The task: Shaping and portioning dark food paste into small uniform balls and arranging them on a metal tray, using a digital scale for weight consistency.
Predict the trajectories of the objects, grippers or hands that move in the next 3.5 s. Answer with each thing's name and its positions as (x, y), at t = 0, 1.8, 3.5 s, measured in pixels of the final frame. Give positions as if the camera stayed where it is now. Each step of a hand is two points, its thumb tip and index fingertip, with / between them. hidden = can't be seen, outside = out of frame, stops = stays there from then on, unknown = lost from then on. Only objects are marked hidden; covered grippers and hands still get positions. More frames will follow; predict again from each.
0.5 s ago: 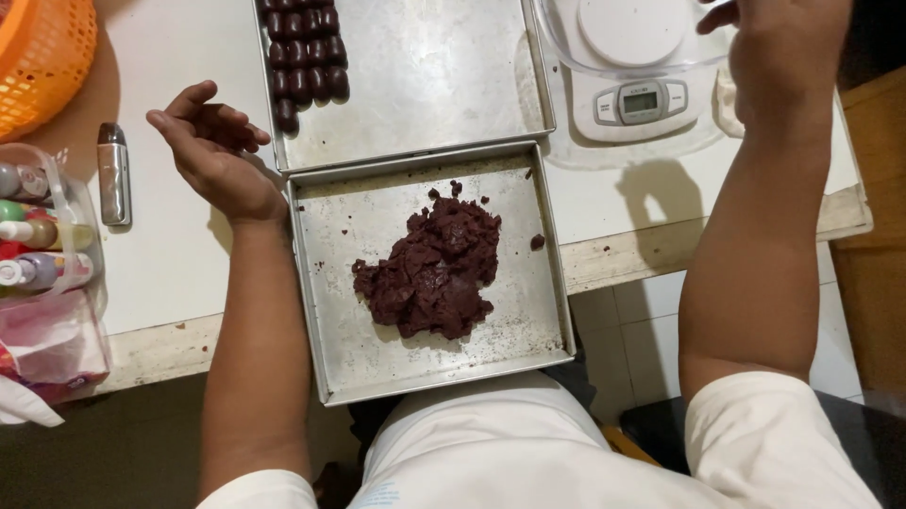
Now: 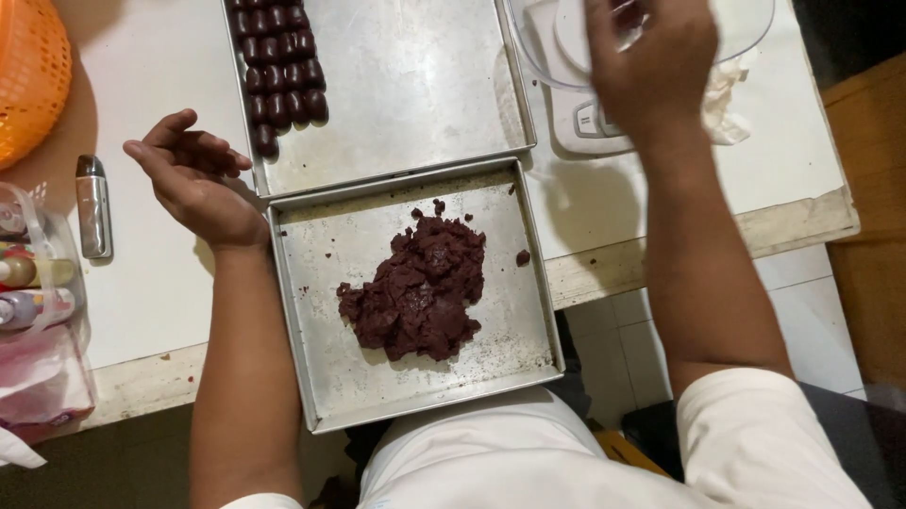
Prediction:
right hand: outside/(603, 10) (651, 16)/(684, 33) (645, 10)/(666, 21)

